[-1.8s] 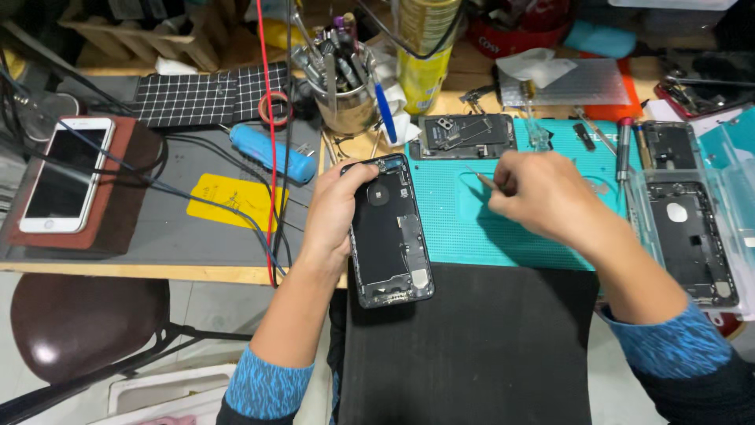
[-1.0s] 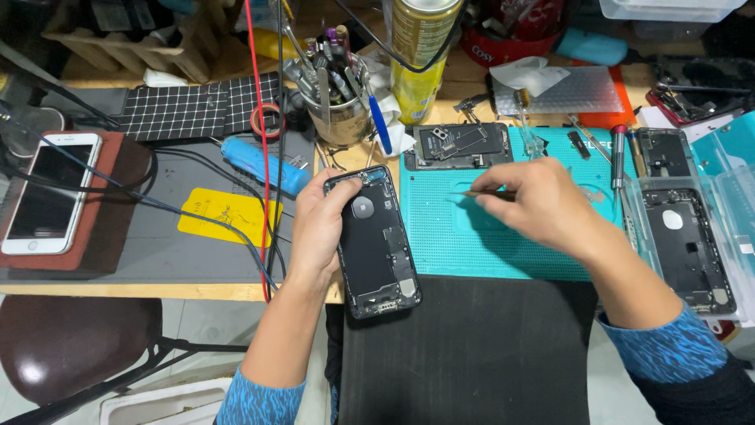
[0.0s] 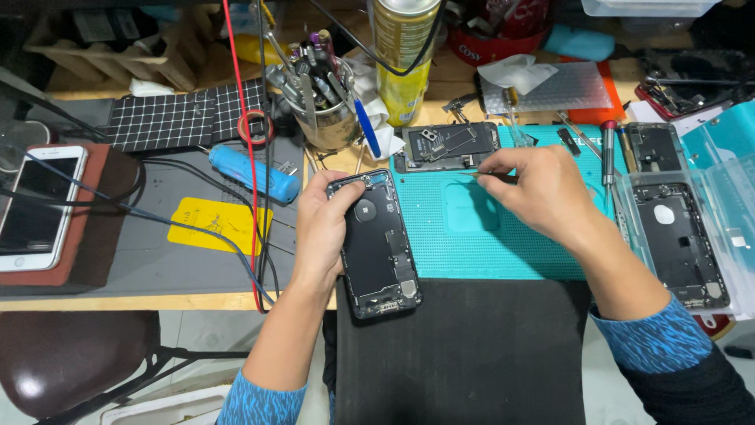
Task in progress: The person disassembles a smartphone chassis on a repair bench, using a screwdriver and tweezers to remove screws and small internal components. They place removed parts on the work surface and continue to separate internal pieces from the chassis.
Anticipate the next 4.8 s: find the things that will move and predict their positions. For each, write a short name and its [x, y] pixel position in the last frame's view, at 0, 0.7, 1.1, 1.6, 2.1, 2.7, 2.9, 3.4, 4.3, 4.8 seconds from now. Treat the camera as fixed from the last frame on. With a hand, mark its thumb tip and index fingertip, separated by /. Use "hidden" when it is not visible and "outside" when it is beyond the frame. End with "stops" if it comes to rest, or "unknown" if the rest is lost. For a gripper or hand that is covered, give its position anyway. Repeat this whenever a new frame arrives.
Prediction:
open black phone chassis: [376, 246] [380, 247] [382, 249] [381, 248] [384, 250] [379, 248] [377, 248] [372, 249] [370, 249] [394, 262]
small precision screwdriver: [495, 176] [485, 171] [483, 167] [492, 172] [486, 186] [486, 201] [488, 194] [471, 188] [467, 191] [492, 199]
left hand: [359, 183]/[353, 176] [365, 185]/[360, 177] [368, 186]/[364, 180] [366, 185]/[361, 178] [370, 188]/[366, 182] [363, 188]/[357, 181] [360, 188]/[354, 180] [356, 189]/[349, 181] [353, 188]/[348, 183] [390, 206]/[383, 187]
right hand: [482, 181]/[482, 170] [475, 176]/[473, 165] [474, 172]/[472, 161] [482, 175]/[481, 168] [477, 191]/[469, 179] [481, 205]/[477, 196] [482, 199]/[477, 189] [465, 193]/[460, 183] [457, 193]/[454, 186] [474, 208]/[469, 193]

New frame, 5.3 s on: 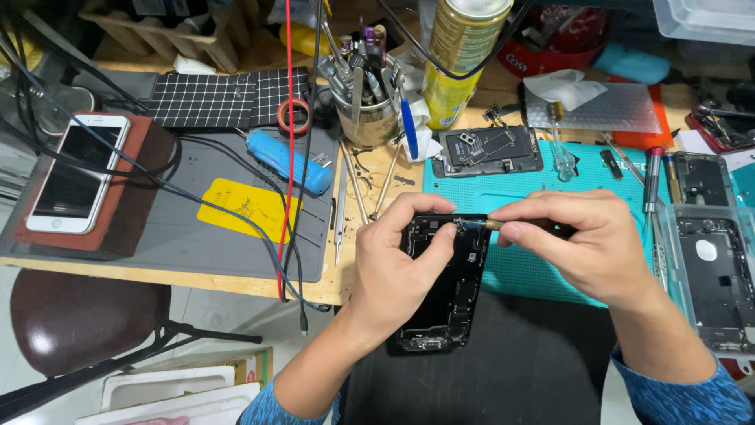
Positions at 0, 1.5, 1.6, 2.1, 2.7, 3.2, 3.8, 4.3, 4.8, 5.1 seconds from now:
open black phone chassis: [439, 283] [479, 282] [492, 285] [509, 289] [510, 296] stops
small precision screwdriver: [517, 226] [596, 167] [604, 173] [623, 182] [620, 184] [607, 201] [565, 215] [567, 198] [588, 201] [623, 214]
left hand: [451, 228]/[446, 208] [464, 219]/[462, 195] [487, 223]/[487, 204] [511, 232]/[509, 218] [510, 245]/[517, 231] [513, 214]/[514, 191] [516, 212]/[515, 199] [466, 199]/[459, 195] [473, 191]/[466, 187] [491, 191]/[499, 172]
right hand: [508, 231]/[498, 216] [584, 165]/[581, 159] [590, 170]/[587, 159] [612, 180]/[607, 171] [611, 180]/[606, 170] [594, 199]/[588, 192] [557, 214]/[546, 209] [559, 197]/[557, 190] [581, 199]/[581, 194] [612, 212]/[612, 200]

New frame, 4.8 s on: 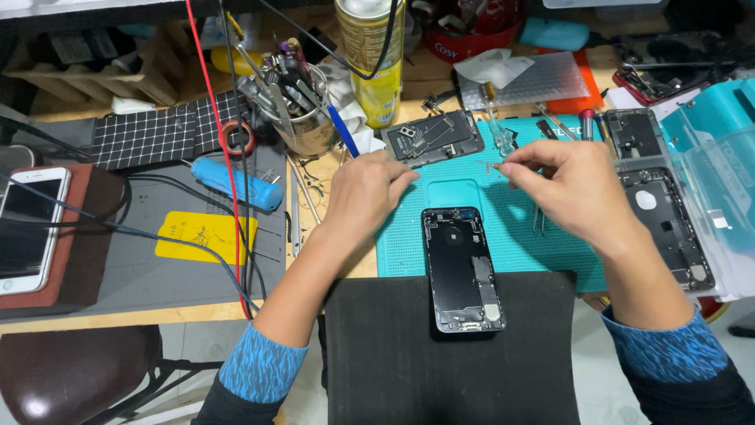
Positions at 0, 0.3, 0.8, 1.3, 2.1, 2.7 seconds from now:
small precision screwdriver: [517, 169] [549, 175] [559, 186] [558, 182] [569, 162] [566, 182]
left hand: [412, 178]/[406, 174] [425, 174]/[429, 155] [471, 184]/[490, 155] [468, 179]/[487, 149] [485, 173]/[491, 159] [502, 168]/[499, 163]
right hand: [509, 168]/[510, 163] [539, 175]/[539, 164] [549, 188]/[548, 176] [544, 185]/[548, 172] [563, 163]/[565, 156] [553, 179]/[554, 173]

